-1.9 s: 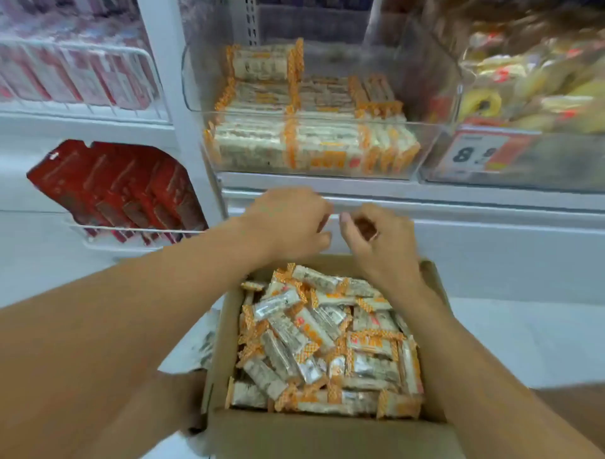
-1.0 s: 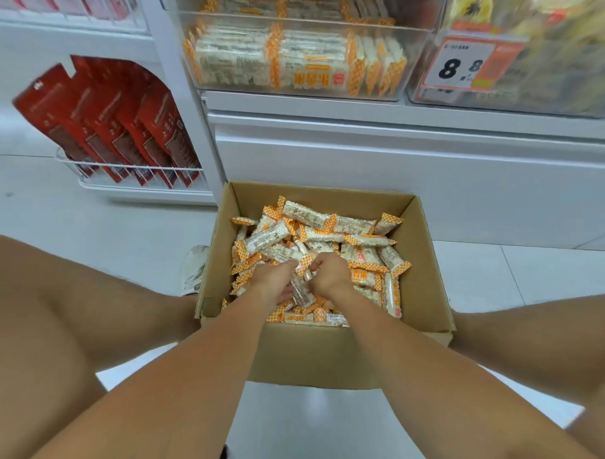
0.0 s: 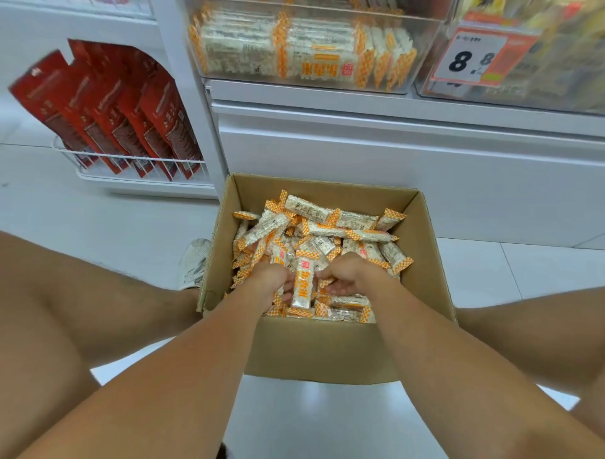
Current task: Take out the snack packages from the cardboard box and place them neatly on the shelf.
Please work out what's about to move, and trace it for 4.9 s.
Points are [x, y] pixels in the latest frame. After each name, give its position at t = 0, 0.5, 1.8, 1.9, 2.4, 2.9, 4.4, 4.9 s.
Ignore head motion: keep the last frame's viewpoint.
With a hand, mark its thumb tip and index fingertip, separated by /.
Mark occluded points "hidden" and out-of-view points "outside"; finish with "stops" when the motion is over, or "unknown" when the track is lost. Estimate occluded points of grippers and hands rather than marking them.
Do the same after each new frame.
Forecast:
first bunch of orange-and-white snack packs: [302, 281] [317, 224] outside outside outside outside hidden hidden
left hand: [283, 277]/[277, 268] [305, 219]/[311, 232] outside outside/[229, 4] outside/[238, 3] outside/[244, 8] [263, 316]/[251, 288] [246, 286]/[246, 287]
right hand: [314, 279]/[324, 278] [334, 220]/[339, 213] outside outside outside outside [347, 323]/[353, 282] [350, 306]/[369, 305]

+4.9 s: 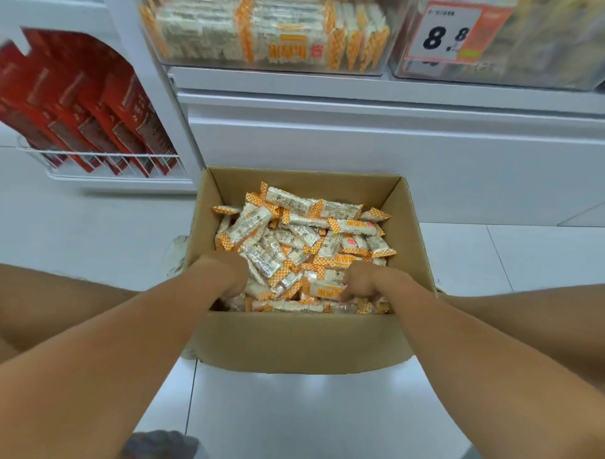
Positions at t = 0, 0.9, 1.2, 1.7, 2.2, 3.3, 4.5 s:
second bunch of orange-and-white snack packs: hidden [267, 235] [305, 209] [302, 7] outside outside outside
left hand: [229, 283]/[230, 283] [286, 244]/[261, 231] [295, 170]/[280, 197] [328, 44]/[311, 13] outside outside [256, 286]/[244, 279]
right hand: [337, 297]/[356, 294] [372, 308]/[358, 308] [333, 187]/[325, 186] [341, 0]/outside outside outside [310, 298]/[323, 259]

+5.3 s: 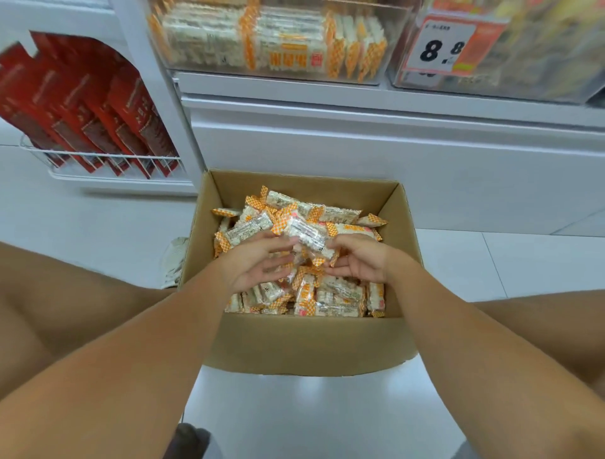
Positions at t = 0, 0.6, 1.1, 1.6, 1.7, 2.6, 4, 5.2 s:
third bunch of orange-and-white snack packs: [304, 237] [288, 262] [309, 234] [287, 175] [283, 122] [224, 4] hidden outside
left hand: [303, 243]/[284, 237] [290, 245]/[273, 254] [292, 201]/[285, 230] [280, 119]/[295, 154] [260, 40]/[294, 89] outside [276, 291]/[246, 292] [274, 208]/[244, 216]
right hand: [320, 249]/[321, 246] [330, 304]/[337, 285] [318, 215]/[321, 223] [273, 170]/[290, 143] [265, 127]/[261, 96] outside [314, 318]/[339, 315] [303, 251]/[303, 227]

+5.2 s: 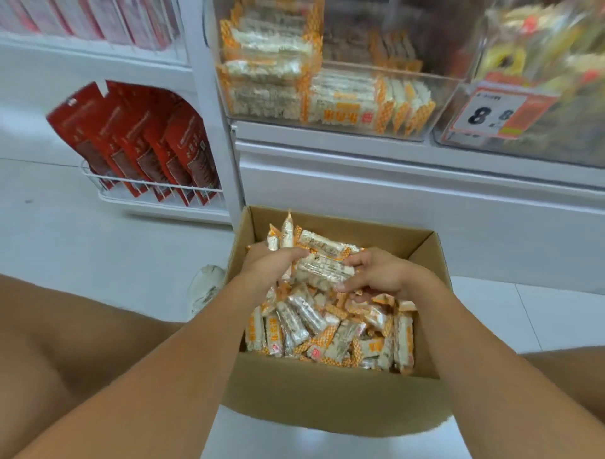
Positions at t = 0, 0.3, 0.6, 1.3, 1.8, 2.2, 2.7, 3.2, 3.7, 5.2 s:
fourth bunch of orange-and-white snack packs: [280, 251] outside outside outside outside outside outside outside [347, 4] [348, 4]
single orange-and-white snack pack: [323, 272] [368, 14] outside [336, 10] [310, 46] [285, 40] hidden hidden hidden hidden
left hand: [314, 244]/[280, 247] outside outside/[238, 10] outside/[267, 10] outside/[257, 6] outside outside outside [335, 25]/[298, 6] [321, 42]/[312, 15]
right hand: [338, 289]/[337, 262] [393, 36]/[380, 45] outside [356, 14]/[353, 19] [331, 52]/[328, 39] [315, 28]/[327, 32] [323, 26]/[315, 23] outside/[364, 12] outside [353, 7]/outside

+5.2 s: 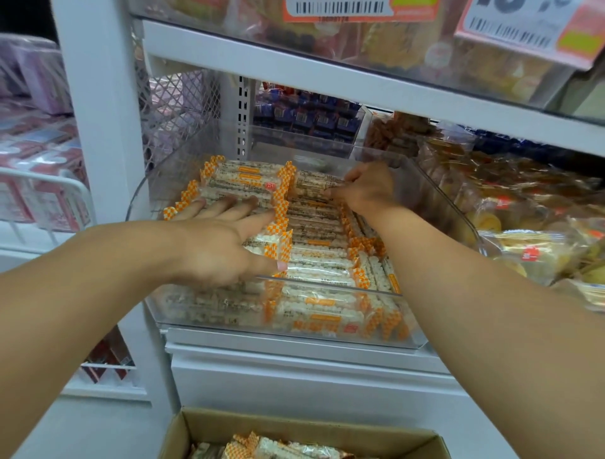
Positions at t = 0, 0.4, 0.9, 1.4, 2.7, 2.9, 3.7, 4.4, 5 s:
fourth bunch of orange-and-white snack packs: [317, 185] [319, 188] [318, 187] [313, 185] hidden hidden hidden hidden [342, 226]
left hand: [290, 264]/[279, 209] [289, 245]/[282, 209] [280, 238]/[272, 205] [283, 237]/[270, 206] outside outside outside outside outside
right hand: [322, 190]/[343, 181] [338, 191]/[355, 175] [334, 186]/[352, 177] [320, 186]/[346, 178] outside outside outside outside outside

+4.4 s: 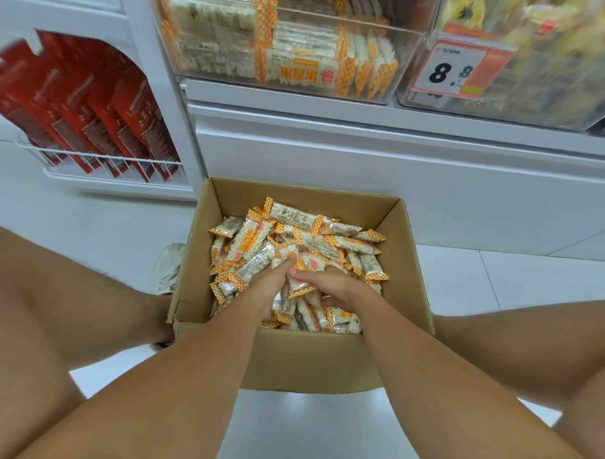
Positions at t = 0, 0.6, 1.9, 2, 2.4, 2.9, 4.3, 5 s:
fifth bunch of orange-and-white snack packs: [298, 273] [311, 232] outside outside outside outside outside outside
left hand: [298, 254]/[281, 273] [320, 224]/[299, 225] outside outside outside outside outside outside
right hand: [285, 274]/[307, 280] [315, 248]/[326, 246] outside outside outside [350, 42]/outside outside outside

